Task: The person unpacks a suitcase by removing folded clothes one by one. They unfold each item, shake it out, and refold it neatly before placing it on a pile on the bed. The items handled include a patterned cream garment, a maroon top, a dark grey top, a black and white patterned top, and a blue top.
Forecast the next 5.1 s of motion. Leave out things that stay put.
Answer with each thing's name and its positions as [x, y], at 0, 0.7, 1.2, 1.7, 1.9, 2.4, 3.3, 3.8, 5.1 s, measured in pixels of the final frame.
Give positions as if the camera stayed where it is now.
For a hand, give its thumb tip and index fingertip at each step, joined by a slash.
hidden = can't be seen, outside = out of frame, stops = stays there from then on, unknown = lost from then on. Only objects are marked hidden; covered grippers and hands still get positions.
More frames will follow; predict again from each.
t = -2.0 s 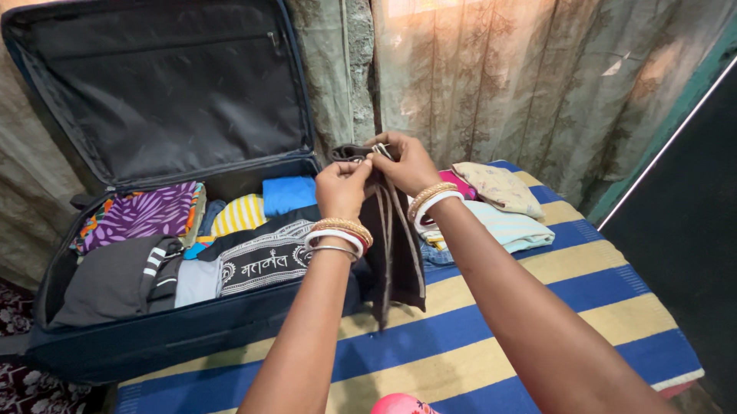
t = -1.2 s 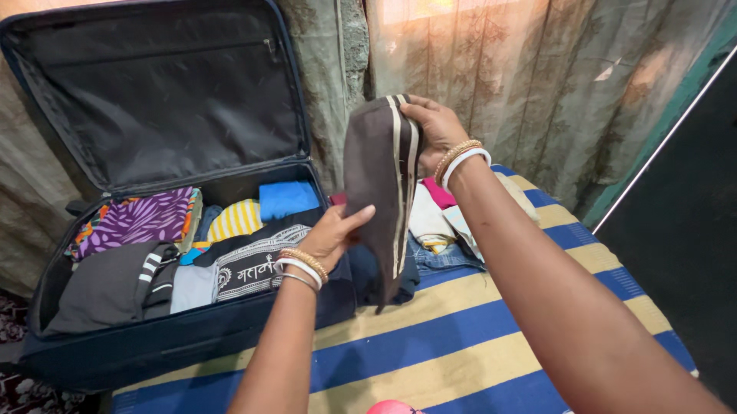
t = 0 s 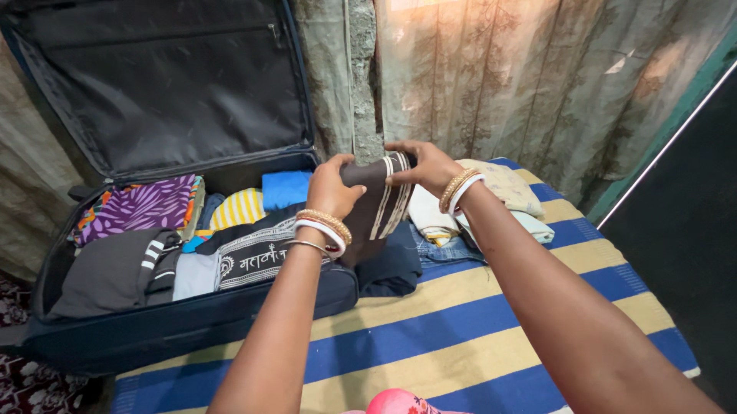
dark grey garment with white stripes: [374, 205] [382, 194] [366, 202] [362, 203] [363, 203] [358, 205] [360, 208] [341, 193] [407, 197]
left hand: [362, 191]/[349, 159] [371, 181]/[358, 158] [327, 161]/[307, 156] [318, 170]/[345, 167] [333, 168]/[345, 164] [337, 182]/[345, 177] [296, 185]/[317, 174] [325, 180]/[332, 176] [379, 201]/[373, 199]
right hand: [389, 184]/[383, 148] [373, 165]/[369, 159] [381, 184]/[381, 184] [350, 197]/[348, 189] [348, 188]/[346, 174] [353, 180]/[350, 172] [376, 178]/[372, 169] [334, 186]/[326, 180] [443, 187]/[440, 183]

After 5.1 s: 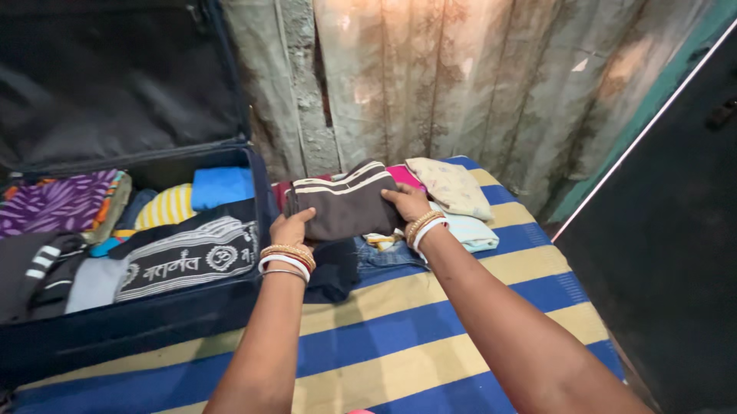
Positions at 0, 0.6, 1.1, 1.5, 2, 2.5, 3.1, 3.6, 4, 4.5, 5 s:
left hand: [312, 208]/[307, 205] [320, 207]/[308, 205] [319, 194]/[303, 181] [339, 199]/[331, 185] [336, 203]/[321, 187] [339, 223]/[316, 204] [317, 214]/[313, 221] [288, 202]/[294, 209] [263, 196]/[274, 202] [172, 201]/[193, 207] [185, 216]/[202, 218]
right hand: [383, 191]/[382, 188] [378, 188]/[378, 187] [371, 185]/[376, 175] [339, 200]/[337, 186] [338, 203]/[348, 186] [344, 218]/[360, 203] [341, 204]/[354, 206] [328, 192]/[332, 206] [305, 192]/[314, 204] [229, 197]/[249, 218] [204, 215]/[226, 226]

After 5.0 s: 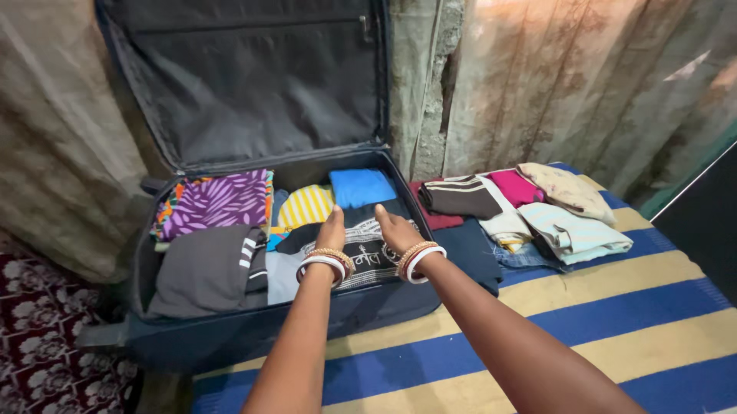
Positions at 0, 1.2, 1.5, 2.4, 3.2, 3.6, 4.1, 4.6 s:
black and white printed garment: [363, 253] [361, 253] [363, 254] [349, 233] [389, 226] [484, 234] [538, 228] [533, 229]
left hand: [336, 207]/[339, 210] [354, 250]/[334, 238] [353, 267]/[345, 243] [340, 240]/[288, 238] [348, 216]/[380, 197] [455, 211]/[439, 182] [528, 223]/[508, 178] [482, 226]/[473, 225]
right hand: [378, 206]/[380, 218] [369, 256]/[370, 243] [369, 265]/[362, 214] [368, 235]/[385, 214] [451, 207]/[440, 195] [525, 205]/[493, 208] [560, 226]/[546, 219] [574, 197]/[556, 187]

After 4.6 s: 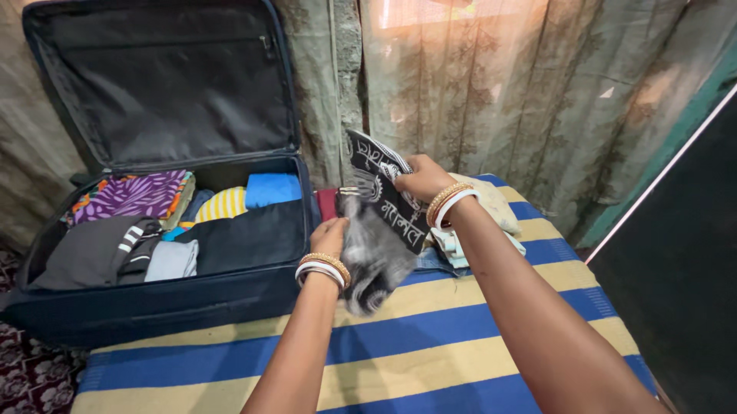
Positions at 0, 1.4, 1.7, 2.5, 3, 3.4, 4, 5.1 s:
black and white printed garment: [383, 219] [358, 234] [363, 223] [369, 238] [373, 242] [379, 228] [359, 213] [363, 250]
left hand: [346, 217]/[345, 217] [330, 156]/[339, 161] [318, 154]/[312, 162] [357, 158]/[351, 169] [353, 126]/[364, 145] [384, 173]/[372, 152] [339, 149]/[341, 141] [339, 159]/[356, 177]
right hand: [397, 187]/[391, 180] [360, 171]/[370, 145] [412, 158]/[415, 141] [367, 150]/[373, 150] [358, 154]/[363, 147] [392, 126]/[395, 125] [382, 109]/[384, 118] [358, 201]/[356, 150]

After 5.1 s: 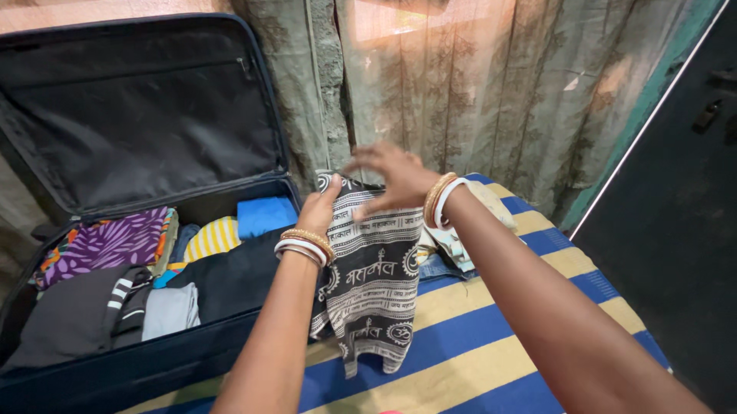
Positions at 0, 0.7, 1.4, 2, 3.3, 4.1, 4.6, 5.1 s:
black and white printed garment: [371, 265] [382, 259] [363, 228] [332, 217] [335, 218] [350, 200] [332, 213] [330, 227]
left hand: [335, 173]/[353, 190] [367, 217]/[354, 190] [313, 176]/[331, 177] [294, 204]/[313, 196] [266, 218]/[307, 192] [331, 201]/[341, 197] [284, 208]/[294, 198] [302, 213]/[307, 206]
right hand: [361, 215]/[353, 163] [367, 211]/[363, 188] [373, 165]/[370, 174] [382, 183]/[379, 193] [346, 209]/[335, 205] [324, 216]/[338, 185] [400, 206]/[389, 212] [361, 177]/[361, 175]

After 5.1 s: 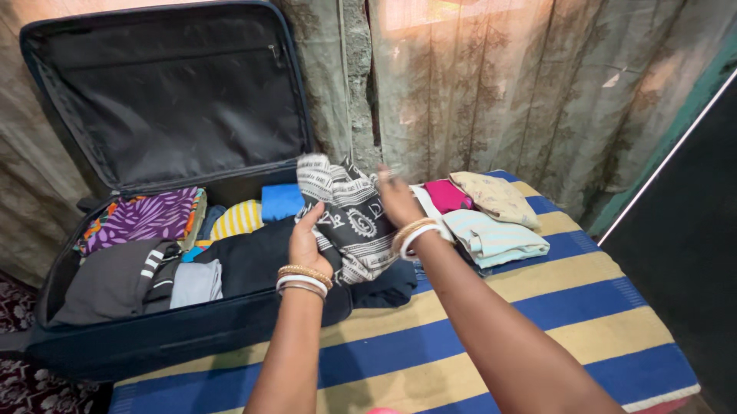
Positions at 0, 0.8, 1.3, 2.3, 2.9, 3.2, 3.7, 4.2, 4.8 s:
black and white printed garment: [349, 219] [366, 204] [322, 208] [316, 208] [358, 199] [391, 203] [437, 212] [447, 186] [445, 204]
left hand: [323, 204]/[328, 197] [315, 198]/[325, 199] [290, 208]/[304, 196] [337, 201]/[316, 169] [335, 191]/[346, 187] [377, 199]/[384, 197] [424, 209]/[422, 206] [435, 186]/[430, 181] [436, 209]/[416, 206]
right hand: [383, 171]/[382, 168] [402, 194]/[388, 188] [373, 190]/[362, 186] [340, 208]/[331, 211] [388, 194]/[377, 192] [417, 194]/[421, 193] [456, 207]/[466, 202] [463, 183]/[475, 173] [464, 201]/[476, 191]

